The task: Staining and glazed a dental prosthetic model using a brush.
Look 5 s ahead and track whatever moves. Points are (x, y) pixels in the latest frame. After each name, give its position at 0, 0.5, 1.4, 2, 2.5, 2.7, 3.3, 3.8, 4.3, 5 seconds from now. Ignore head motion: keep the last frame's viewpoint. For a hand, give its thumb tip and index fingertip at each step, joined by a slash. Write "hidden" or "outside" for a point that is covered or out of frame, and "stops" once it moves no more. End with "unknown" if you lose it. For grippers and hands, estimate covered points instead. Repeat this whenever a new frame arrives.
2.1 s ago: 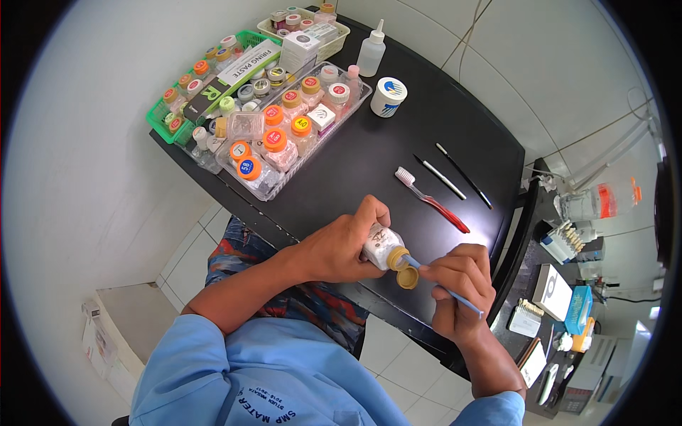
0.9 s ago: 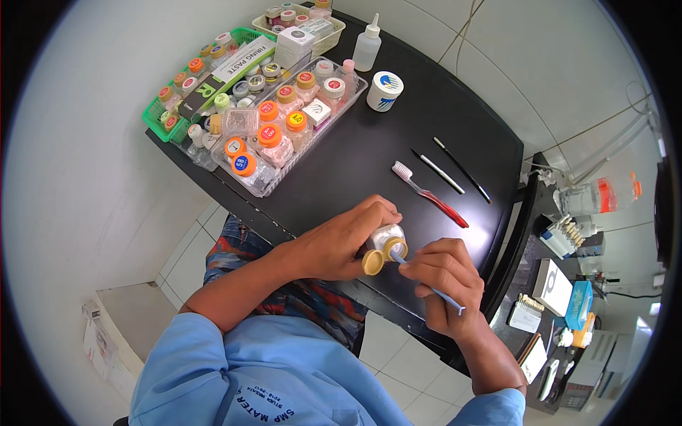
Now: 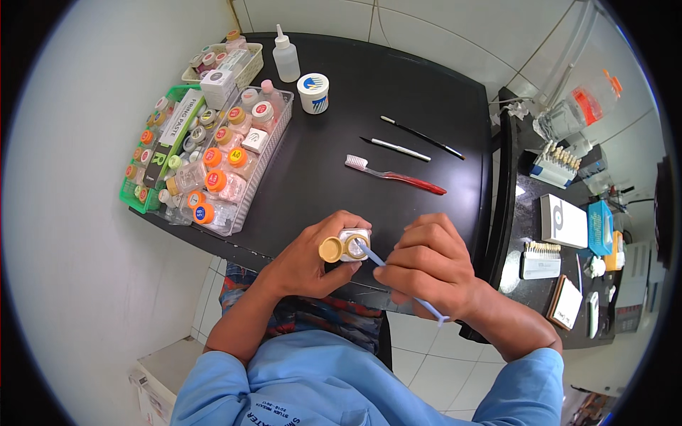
left hand: (357, 265)/(366, 230) (354, 270)/(371, 229) (360, 266)/(367, 225) (362, 260)/(357, 222) (358, 261)/(366, 209) (357, 254)/(361, 214) (361, 264)/(358, 218) (359, 267)/(360, 228) (357, 260)/(363, 224) (362, 265)/(357, 224)
right hand: (380, 300)/(384, 273) (383, 291)/(382, 271) (380, 294)/(385, 282) (378, 290)/(378, 272) (383, 282)/(379, 263) (384, 276)/(382, 259) (380, 284)/(378, 262) (381, 280)/(376, 263) (382, 277)/(378, 262) (376, 291)/(376, 272)

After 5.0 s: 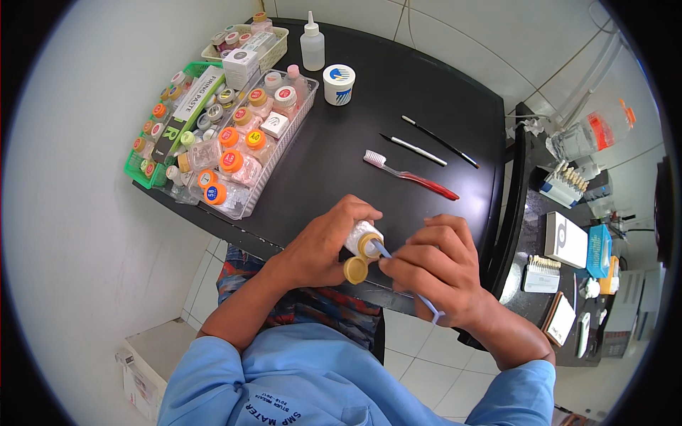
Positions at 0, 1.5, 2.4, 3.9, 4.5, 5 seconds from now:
light blue plastic spatula tool: (406, 278) (422, 283) (409, 283) (412, 289) (407, 285) (415, 283)
right hand: (386, 289)/(389, 270) (396, 296)/(399, 276) (389, 297)/(387, 273) (390, 303)/(395, 282) (394, 289)/(390, 279) (396, 291)/(392, 274)

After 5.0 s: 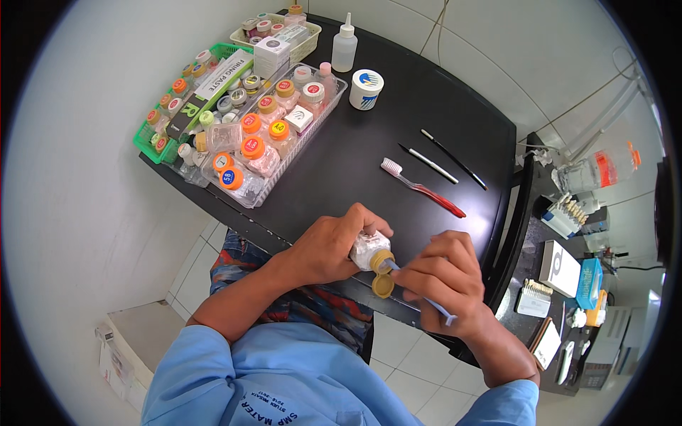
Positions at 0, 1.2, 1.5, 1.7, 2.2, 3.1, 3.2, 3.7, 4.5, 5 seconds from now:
light blue plastic spatula tool: (420, 292) (421, 284) (419, 278) (414, 282) (413, 294) (419, 281) (420, 282) (414, 287) (419, 282) (428, 275)
left hand: (374, 260)/(371, 227) (371, 260)/(391, 222) (373, 266)/(379, 228) (374, 265)/(386, 221) (372, 267)/(378, 231) (369, 263)/(391, 224) (369, 260)/(392, 225) (373, 266)/(390, 227) (367, 258)/(397, 222) (368, 266)/(390, 223)
right hand: (400, 298)/(400, 281) (404, 287)/(407, 271) (402, 288)/(399, 269) (403, 285)/(400, 270) (398, 300)/(392, 287) (402, 288)/(396, 274) (401, 286)/(399, 270) (398, 293)/(398, 274) (400, 287)/(398, 269) (407, 280)/(407, 263)

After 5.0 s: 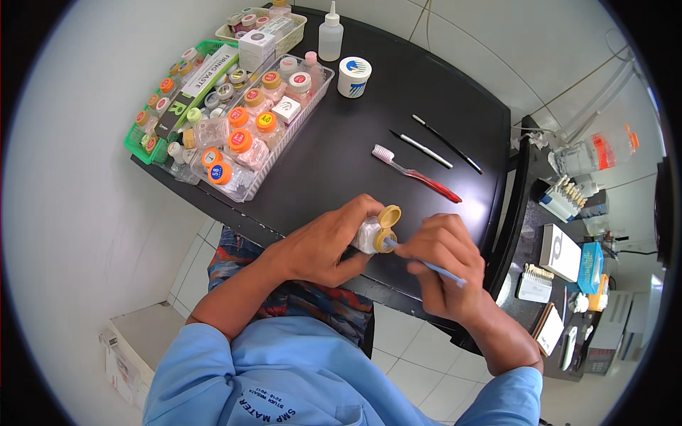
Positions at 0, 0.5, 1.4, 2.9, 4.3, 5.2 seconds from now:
small clear powder jar with gold flip cap: (374, 236) (367, 233) (365, 230) (365, 228) (358, 244) (380, 238)
light blue plastic spatula tool: (424, 262) (442, 227) (445, 216) (401, 285) (406, 289) (423, 281)
left hand: (363, 255)/(383, 210) (383, 260)/(377, 209) (384, 259)/(371, 207) (368, 251)/(377, 195) (371, 261)/(367, 221) (375, 255)/(387, 216)
right hand: (403, 268)/(402, 251) (436, 231)/(424, 220) (463, 211)/(441, 213) (391, 287)/(397, 278) (388, 298)/(389, 280) (402, 287)/(399, 270)

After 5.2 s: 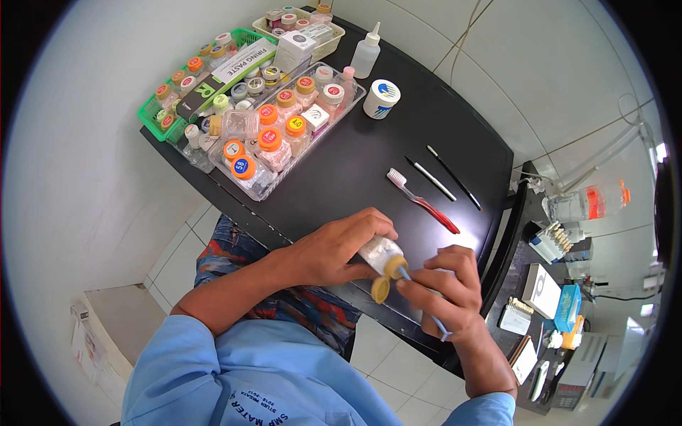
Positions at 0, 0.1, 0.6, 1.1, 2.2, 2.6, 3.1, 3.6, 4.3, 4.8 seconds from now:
light blue plastic spatula tool: (422, 301) (425, 305) (446, 265) (446, 259) (445, 274) (445, 275) (451, 275) (444, 274) (447, 270) (445, 283)
left hand: (375, 272)/(395, 237) (376, 272)/(395, 241) (382, 285)/(393, 244) (383, 284)/(388, 232) (384, 283)/(397, 242) (378, 271)/(398, 240) (382, 280)/(404, 232) (382, 279)/(408, 232) (384, 283)/(392, 235) (383, 282)/(392, 240)
right hand: (401, 305)/(401, 288) (403, 306)/(402, 291) (438, 270)/(422, 259) (445, 260)/(425, 249) (439, 271)/(424, 267) (435, 277)/(422, 269) (437, 276)/(426, 268) (430, 271)/(418, 265) (443, 267)/(432, 259) (428, 276)/(418, 269)

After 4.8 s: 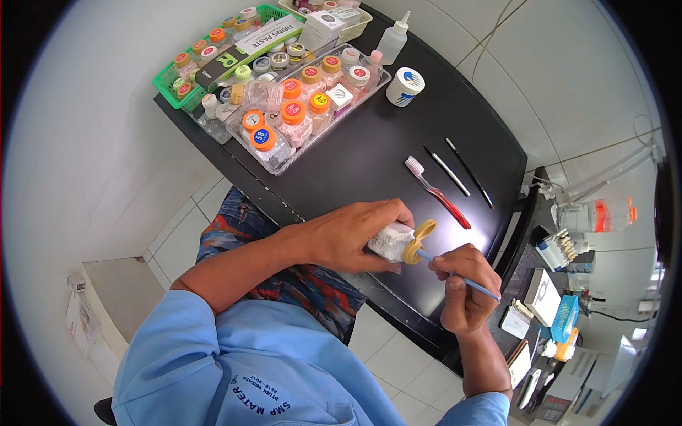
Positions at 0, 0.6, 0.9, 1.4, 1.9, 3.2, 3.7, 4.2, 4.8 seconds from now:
small clear powder jar with gold flip cap: (394, 243) (397, 244) (396, 241) (400, 243) (364, 239) (386, 236) (385, 228) (364, 221) (354, 230)
light blue plastic spatula tool: (457, 275) (452, 271) (445, 281) (443, 287) (409, 280) (460, 248) (465, 235) (461, 214) (568, 323)
left hand: (393, 269)/(406, 228) (390, 266)/(408, 227) (388, 262)/(404, 222) (385, 262)/(418, 223) (365, 256)/(379, 221) (384, 260)/(404, 224) (381, 250)/(410, 214) (372, 261)/(372, 215) (371, 229)/(354, 231)
right hand: (440, 267)/(431, 259) (434, 265)/(427, 256) (433, 269)/(426, 262) (424, 275)/(422, 263) (403, 282)/(407, 270) (462, 246)/(447, 237) (484, 234)/(457, 218) (476, 210)/(446, 194) (559, 317)/(564, 300)

